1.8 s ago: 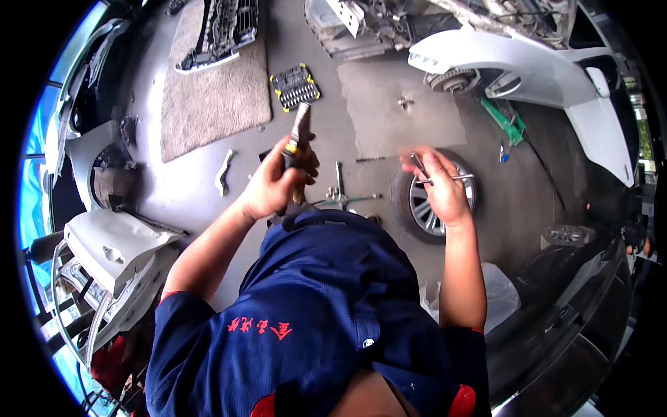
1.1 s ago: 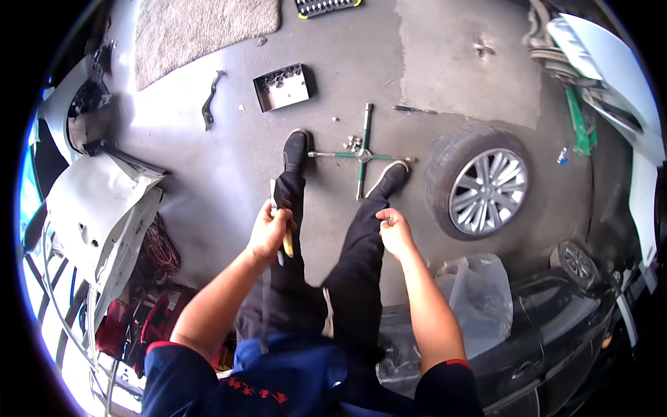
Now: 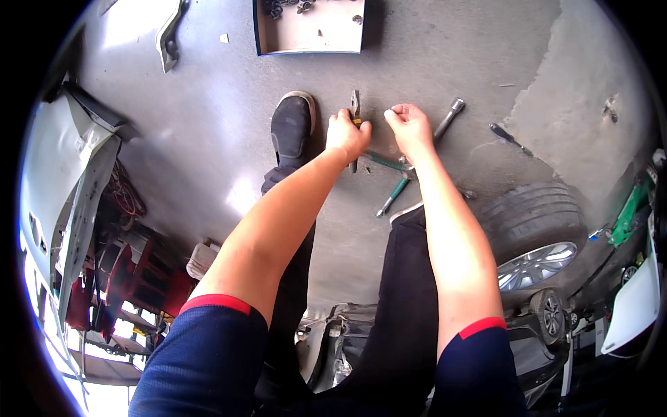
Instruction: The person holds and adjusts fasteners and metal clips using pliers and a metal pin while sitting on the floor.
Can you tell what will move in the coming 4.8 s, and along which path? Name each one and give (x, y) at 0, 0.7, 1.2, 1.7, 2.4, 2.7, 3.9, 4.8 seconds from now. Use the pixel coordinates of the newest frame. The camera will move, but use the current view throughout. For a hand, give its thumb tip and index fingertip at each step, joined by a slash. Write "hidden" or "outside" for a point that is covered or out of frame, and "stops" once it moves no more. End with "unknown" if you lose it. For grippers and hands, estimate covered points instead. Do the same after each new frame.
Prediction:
small metal T-handle socket wrench: hidden (444, 285) (423, 293) (425, 295) (408, 315) (402, 314) (395, 313) (392, 312)
bolt with metal clip: (395, 142) (389, 244) (378, 274) (377, 282) (360, 274) (353, 272) (343, 294) (344, 298)
left hand: (366, 123)/(348, 115) (385, 261)/(394, 250) (374, 288)/(382, 274) (373, 299)/(376, 286) (361, 293)/(359, 288) (353, 290)/(354, 284) (340, 308)/(333, 303) (347, 309)/(330, 302)
right hand: (385, 109)/(390, 110) (413, 266)/(408, 258) (400, 279)/(391, 293) (403, 277)/(388, 300) (414, 292)/(407, 272) (403, 280)/(400, 274) (355, 315)/(362, 309) (356, 314)/(360, 311)

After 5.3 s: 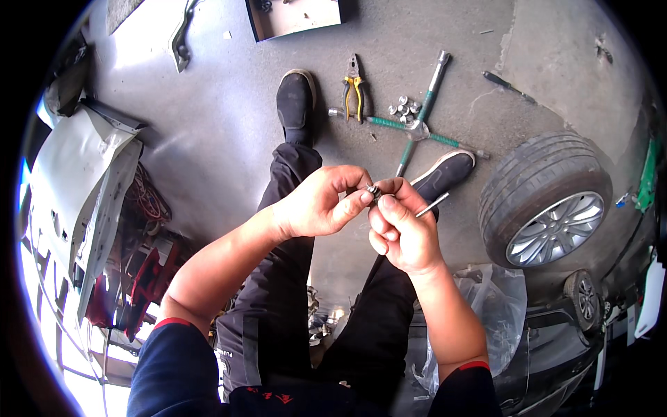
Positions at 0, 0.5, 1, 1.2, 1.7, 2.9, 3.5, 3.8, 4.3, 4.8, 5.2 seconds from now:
yellow-handled pliers: (353, 84) (353, 84) (352, 86) (350, 95) (328, 180) (348, 225) (354, 214) (354, 214) (344, 246) (324, 411) outside
small metal T-handle socket wrench: (424, 211) (440, 187) (457, 168) (452, 169) (456, 211) (445, 225) (386, 237) (372, 234) (388, 276) (364, 408) outside
bolt with metal clip: (373, 193) (394, 177) (407, 159) (399, 155) (382, 178) (395, 209) (379, 187) (380, 190) (385, 223) (373, 374) outside
left hand: (372, 200)/(356, 203) (353, 126)/(346, 124) (355, 93)/(344, 95) (357, 105)/(354, 107) (318, 201)/(338, 176) (332, 233)/(366, 197) (348, 236)/(348, 226) (347, 236)/(348, 223) (332, 260)/(346, 232) (310, 402)/(316, 380) outside
right hand: (388, 196)/(376, 187) (412, 180)/(397, 171) (427, 165)/(409, 148) (420, 160)/(404, 147) (403, 185)/(392, 170) (411, 222)/(404, 214) (386, 201)/(385, 192) (378, 204)/(388, 180) (382, 253)/(391, 237) (375, 405)/(385, 374) outside

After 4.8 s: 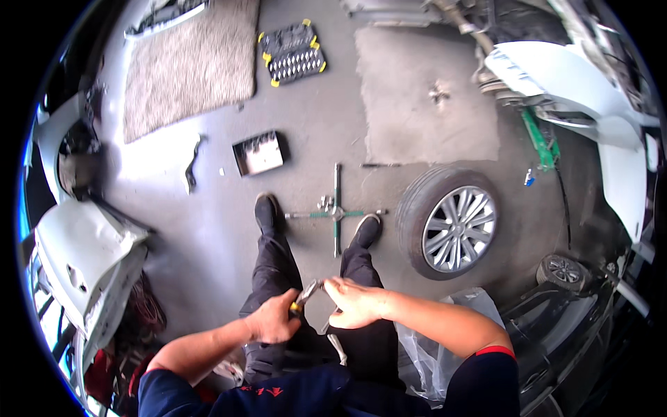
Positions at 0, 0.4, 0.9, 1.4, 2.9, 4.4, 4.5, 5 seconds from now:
yellow-handled pliers: (300, 302) (291, 373) outside outside outside outside outside outside
small metal T-handle socket wrench: (328, 322) (345, 400) outside hidden hidden hidden hidden hidden
bolt with metal clip: (320, 285) (332, 364) outside outside hidden hidden hidden outside
left hand: (296, 321)/(296, 305) (285, 394)/(293, 371) outside outside outside outside outside outside
right hand: (332, 314)/(327, 287) (346, 402)/(342, 386) outside outside unknown

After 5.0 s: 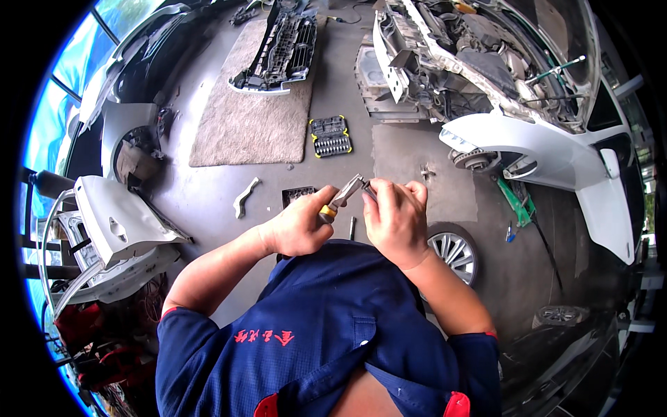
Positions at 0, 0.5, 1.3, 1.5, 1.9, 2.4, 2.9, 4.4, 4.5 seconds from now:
yellow-handled pliers: (332, 207) (333, 209) (338, 209) (334, 210) (330, 210) (328, 197) (322, 204) (334, 186) (333, 186)
bolt with metal clip: (363, 182) (363, 190) (364, 198) (361, 201) (359, 201) (357, 186) (354, 192) (353, 168) (353, 168)
left hand: (325, 225)/(336, 204) (330, 226)/(326, 212) (323, 222)/(324, 207) (317, 223)/(322, 208) (314, 224)/(321, 207) (313, 214)/(326, 196) (310, 216)/(326, 196) (330, 204)/(324, 193) (329, 204)/(322, 193)
right hand: (367, 197)/(372, 185) (362, 219)/(363, 191) (356, 211)/(358, 215) (356, 216)/(360, 216) (353, 215)/(366, 210) (355, 198)/(355, 204) (356, 209)/(364, 205) (363, 173)/(366, 178) (362, 175)/(365, 179)

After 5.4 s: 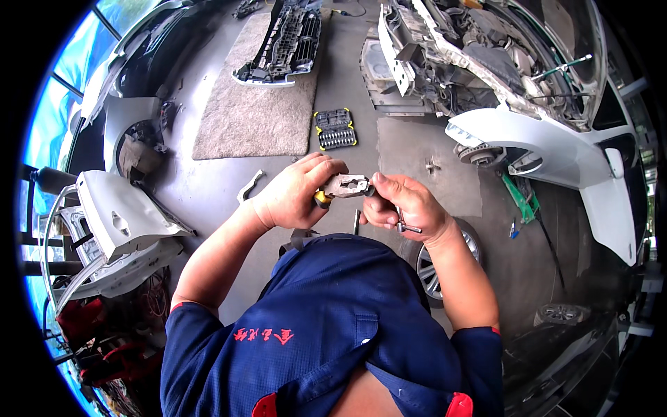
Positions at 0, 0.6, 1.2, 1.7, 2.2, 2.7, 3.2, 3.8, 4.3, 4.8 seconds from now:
yellow-handled pliers: (331, 191) (333, 185) (339, 186) (337, 187) (337, 195) (337, 201) (334, 205) (335, 209) (317, 210) (317, 217)
small metal T-handle socket wrench: (402, 225) (404, 189) (394, 219) (394, 225) (393, 236) (393, 241) (397, 242) (395, 242) (382, 206) (372, 200)
bolt with metal clip: (367, 187) (369, 181) (369, 177) (373, 181) (380, 190) (384, 200) (381, 202) (384, 203) (341, 188) (338, 188)
left hand: (322, 201)/(344, 169) (326, 194)/(343, 162) (330, 197)/(346, 163) (328, 195)/(342, 161) (321, 197)/(334, 163) (324, 201)/(331, 168) (315, 196)/(325, 173) (315, 194)/(322, 175) (323, 241)/(344, 208) (320, 246)/(344, 207)
right hand: (381, 171)/(369, 206) (377, 177)/(369, 193) (384, 164)/(372, 185) (382, 169)/(373, 181) (382, 190)/(375, 179) (386, 194)/(370, 194) (396, 195)/(381, 182) (386, 206)/(380, 188) (339, 202)/(347, 182) (327, 199)/(338, 180)

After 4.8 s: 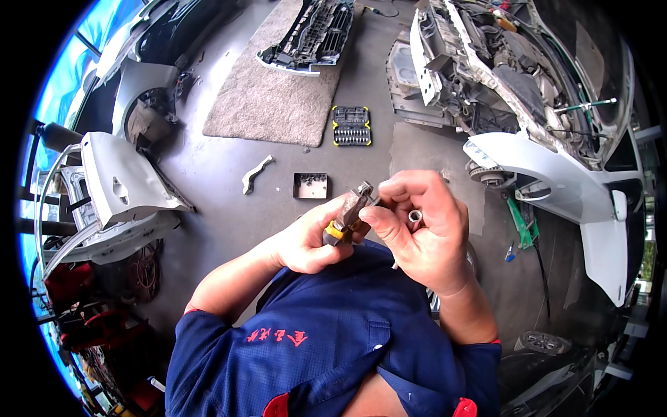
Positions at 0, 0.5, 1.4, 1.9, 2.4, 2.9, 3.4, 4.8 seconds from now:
yellow-handled pliers: (343, 222) (349, 223) (354, 219) (357, 218) (356, 222) (356, 227) (336, 238) (294, 203)
small metal T-handle socket wrench: (414, 220) (428, 231) (428, 225) (431, 227) (434, 226) hidden hidden (313, 197)
bolt with metal clip: (374, 198) (381, 199) (388, 195) (393, 200) (397, 206) (397, 212) (361, 217) (304, 194)
left hand: (342, 252)/(372, 216) (349, 250)/(373, 217) (351, 242)/(373, 200) (344, 235)/(367, 196) (348, 245)/(366, 202) (348, 245)/(365, 207) (329, 254)/(341, 226) (290, 208)/(294, 198)
right hand: (367, 211)/(382, 194) (386, 211)/(395, 199) (395, 203)/(402, 195) (395, 210)/(405, 199) (398, 211)/(405, 201) (400, 219)/(405, 209) (365, 218)/(367, 215) (305, 189)/(303, 198)

